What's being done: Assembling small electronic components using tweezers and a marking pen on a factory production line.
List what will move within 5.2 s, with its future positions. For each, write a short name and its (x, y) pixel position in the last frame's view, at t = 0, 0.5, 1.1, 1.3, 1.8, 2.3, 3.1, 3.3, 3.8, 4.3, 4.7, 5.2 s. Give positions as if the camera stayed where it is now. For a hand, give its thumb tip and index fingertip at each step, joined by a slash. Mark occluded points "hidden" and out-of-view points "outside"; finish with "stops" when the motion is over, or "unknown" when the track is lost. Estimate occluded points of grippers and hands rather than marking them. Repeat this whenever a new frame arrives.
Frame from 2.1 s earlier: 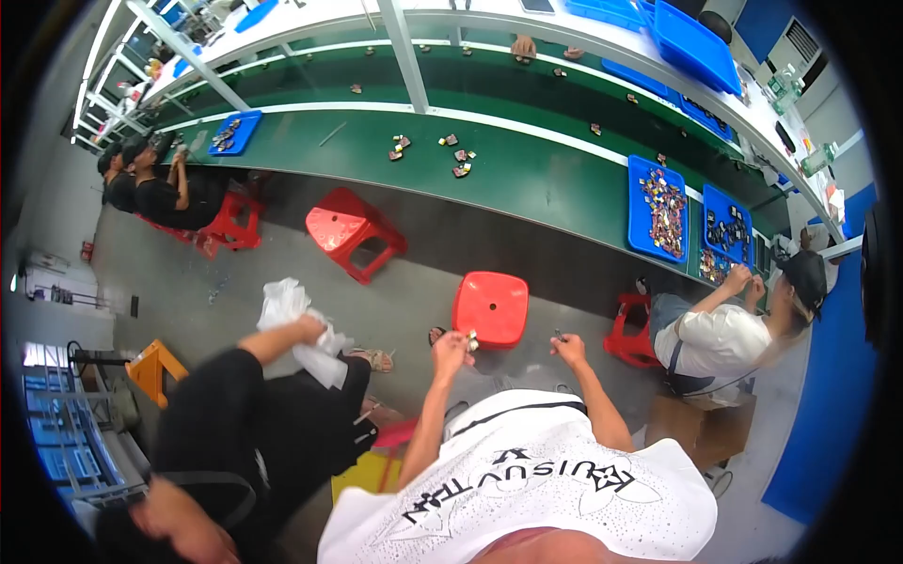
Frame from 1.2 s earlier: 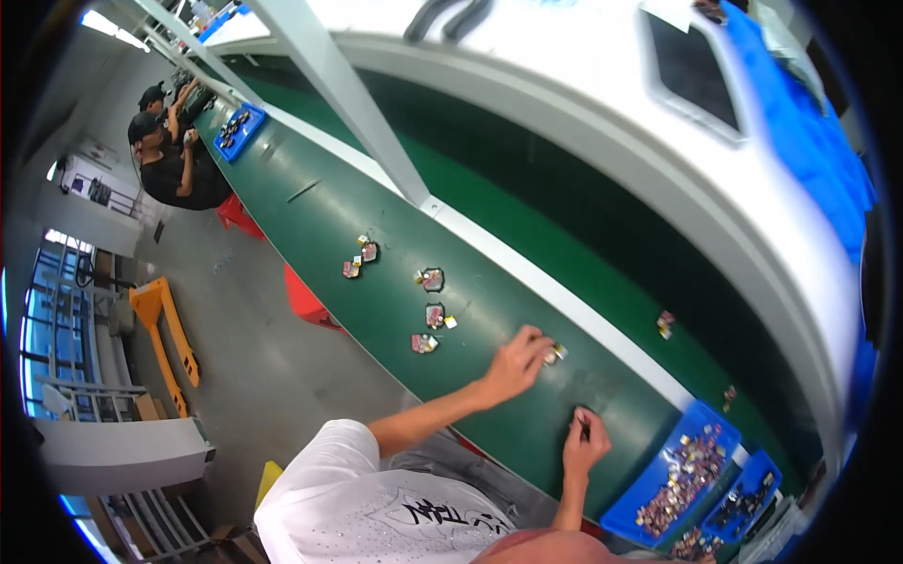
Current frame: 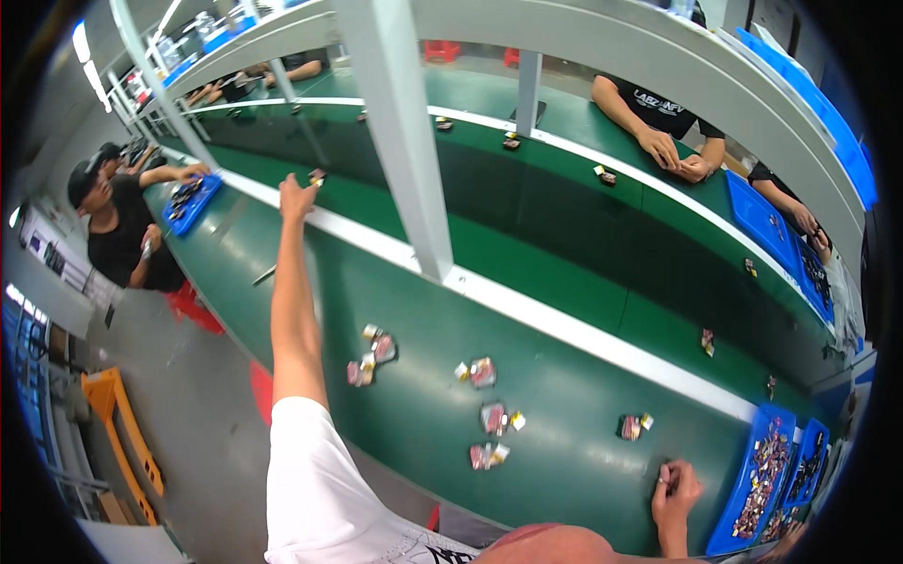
black tweezers: (667, 482) (670, 486) (664, 474) outside hidden hidden (602, 538) outside (670, 520) (697, 499) (685, 431) (666, 433)
black casing with circuit board and battery: (317, 178) (322, 169) (598, 411) (597, 421) stops
black casing with circuit board and battery: (707, 340) (707, 340) (707, 340) (707, 340) (707, 340) (707, 340) (707, 340) (707, 340) (707, 340) (652, 310) (642, 386) (639, 402)
left hand: (315, 179)/(290, 172) (337, 163)/(327, 174) (599, 431)/(609, 388) (523, 487)/(530, 458) (408, 495)/(412, 497) (422, 488)/(420, 484) (402, 501)/(402, 503) (408, 533)/(425, 525) (648, 286)/(645, 280) (639, 298)/(631, 298) (629, 369)/(624, 363) (628, 403)/(625, 391)
right hand: (668, 469)/(670, 472) (670, 475)/(670, 481) (666, 469)/(669, 468) (639, 552)/(640, 555) (597, 523)/(588, 532) outside (596, 536)/(591, 542) outside (661, 515)/(657, 510) (687, 490)/(680, 489) (666, 425)/(656, 425) (644, 421)/(644, 420)

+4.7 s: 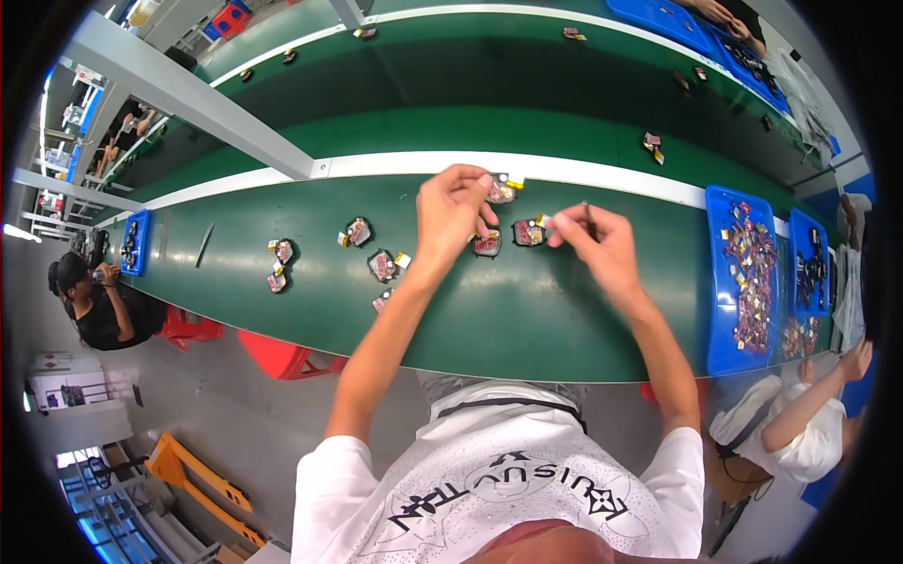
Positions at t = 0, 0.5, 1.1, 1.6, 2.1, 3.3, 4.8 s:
black tweezers: (588, 223) (574, 232) (569, 236) (573, 228) (563, 244) (602, 202) (577, 230)
black casing with circuit board and battery: (498, 189) (515, 202) (521, 214) (524, 205) (520, 208) (506, 192) (523, 213)
left hand: (489, 180)/(489, 176) (507, 213)/(501, 203) (515, 226)/(509, 210) (516, 219)/(516, 196) (509, 212)/(512, 199) (491, 203)/(495, 191) (513, 223)/(517, 206)
right hand: (559, 221)/(551, 225) (540, 226)/(541, 226) (535, 233)/(536, 234) (539, 229)/(536, 230) (525, 241)/(526, 241) (607, 193)/(589, 195) (552, 238)/(559, 228)

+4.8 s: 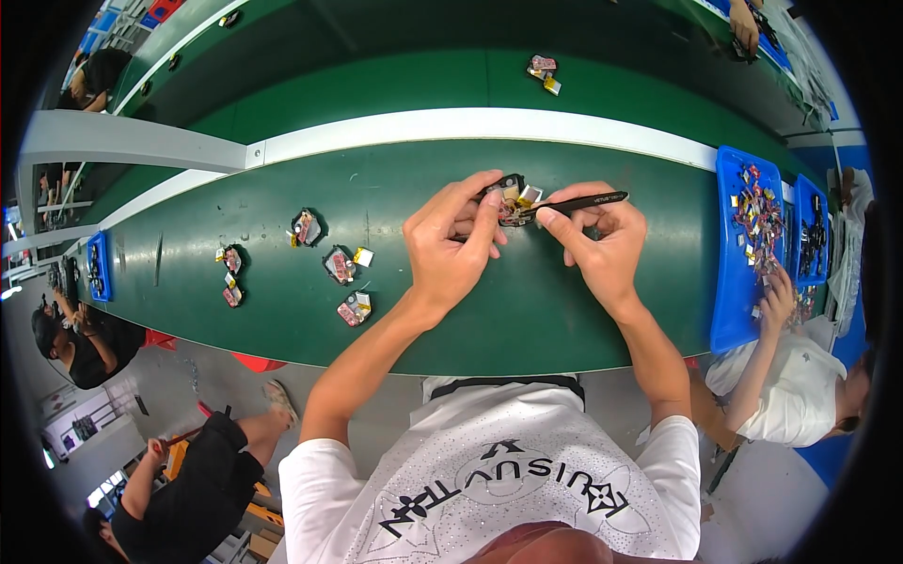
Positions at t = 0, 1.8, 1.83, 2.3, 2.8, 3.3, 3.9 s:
black tweezers: (576, 203) (576, 215) (577, 216) (572, 217) (570, 221) (561, 238) (556, 267)
right hand: (544, 214)/(553, 200) (541, 219)/(550, 210) (541, 219)/(551, 210) (540, 220)/(548, 213) (538, 223)/(549, 212) (533, 234)/(540, 228) (538, 244)/(529, 242)

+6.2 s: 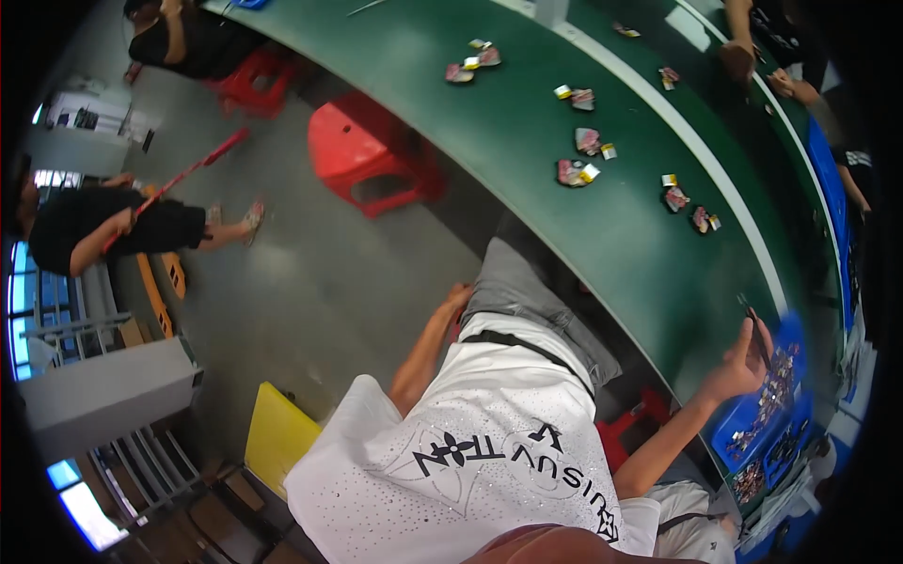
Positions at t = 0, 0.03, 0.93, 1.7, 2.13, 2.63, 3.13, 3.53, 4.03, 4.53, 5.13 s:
black tweezers: (755, 330) (757, 338) (754, 298) (754, 244) (754, 258) (772, 236) (696, 200) stops
black casing with circuit board and battery: (669, 78) (669, 78) (669, 78) (669, 78) (650, 56) (677, 59) (679, 136) (670, 141) (673, 147) stops
left hand: (477, 270)/(474, 278) (485, 270)/(484, 279) (421, 236)/(412, 243) (617, 44)/(617, 43) (617, 54)/(621, 48) (635, 50)/(633, 49) (658, 141)/(658, 137) (652, 151)/(654, 142) (655, 158)/(661, 147) (652, 161)/(660, 149) (657, 150)/(663, 152)
right hand: (749, 323)/(756, 321) (751, 326)/(757, 324) (750, 296)/(758, 298) (747, 231)/(753, 234) (746, 243)/(752, 245) (763, 223)/(767, 224) (676, 187)/(686, 186) stops

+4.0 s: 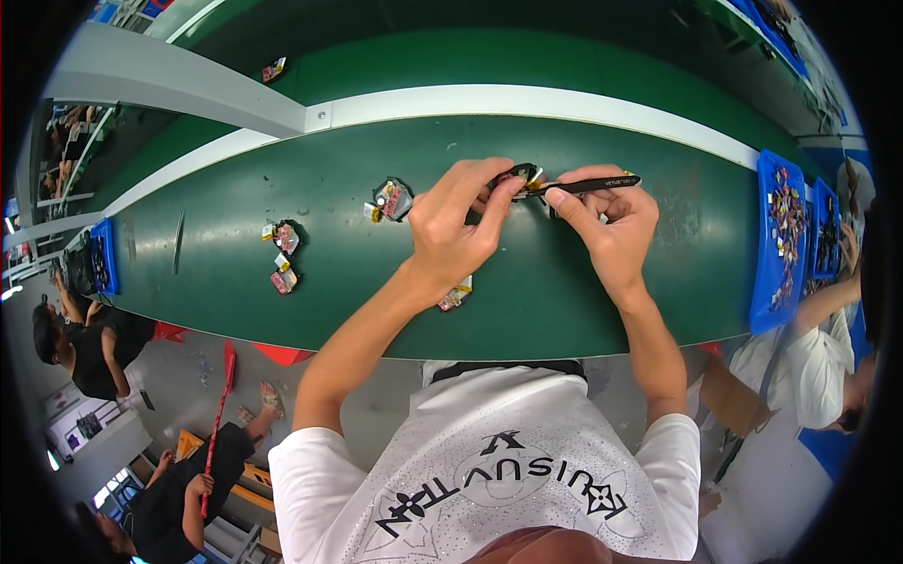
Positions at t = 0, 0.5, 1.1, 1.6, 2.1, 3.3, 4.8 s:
black tweezers: (581, 185) (581, 188) (589, 193) (585, 201) (583, 202) (570, 224) (713, 231)
black casing with circuit board and battery: (518, 182) (520, 182) (527, 181) (525, 181) (526, 181) (519, 187) (364, 32)
left hand: (509, 179)/(506, 164) (510, 182)/(506, 163) (505, 171)/(513, 153) (505, 169)/(513, 157) (503, 169)/(514, 155) (501, 173)/(509, 163) (527, 118)/(526, 101)
right hand: (552, 191)/(563, 180) (550, 194)/(561, 183) (555, 197)/(566, 187) (552, 201)/(564, 192) (549, 201)/(560, 191) (542, 218)/(551, 210) (693, 220)/(706, 216)

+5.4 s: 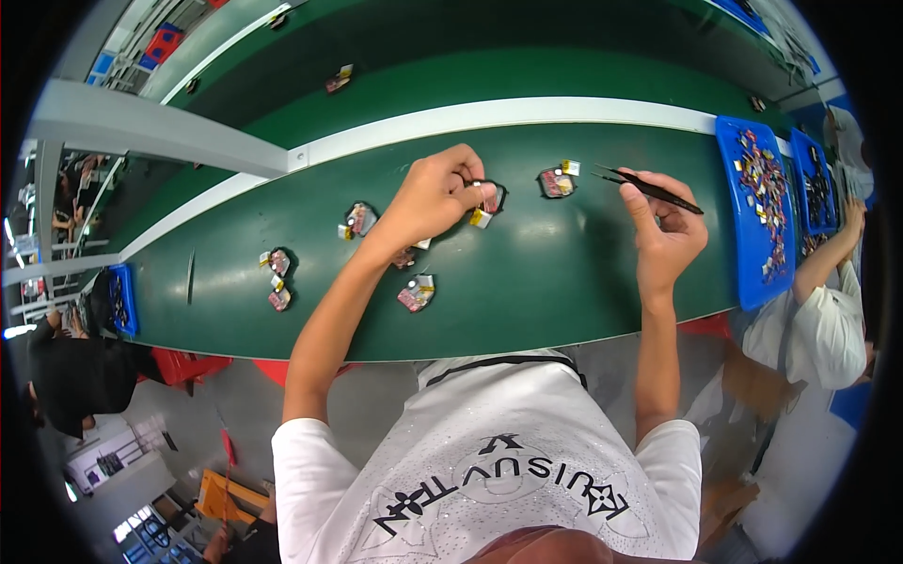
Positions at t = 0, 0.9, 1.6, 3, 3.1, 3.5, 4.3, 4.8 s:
black tweezers: (650, 190) (506, 169) (501, 182) (506, 177) (507, 177) (511, 173) (512, 176) (505, 204)
black casing with circuit board and battery: (484, 197) (423, 177) (441, 186) (451, 197) (452, 199) (451, 208) (451, 199) (445, 191)
left hand: (490, 196)/(479, 184) (421, 175)/(421, 160) (420, 172)/(440, 166) (438, 186)/(446, 169) (439, 187)/(449, 170) (436, 182)/(447, 182) (439, 186)/(445, 180) (435, 182)/(434, 176)
right hand: (626, 186)/(640, 174) (497, 164)/(486, 177) (463, 196)/(473, 202) (472, 196)/(481, 202) (473, 194)/(482, 200) (474, 189)/(484, 195) (472, 195)/(483, 196) (466, 204)/(472, 197)

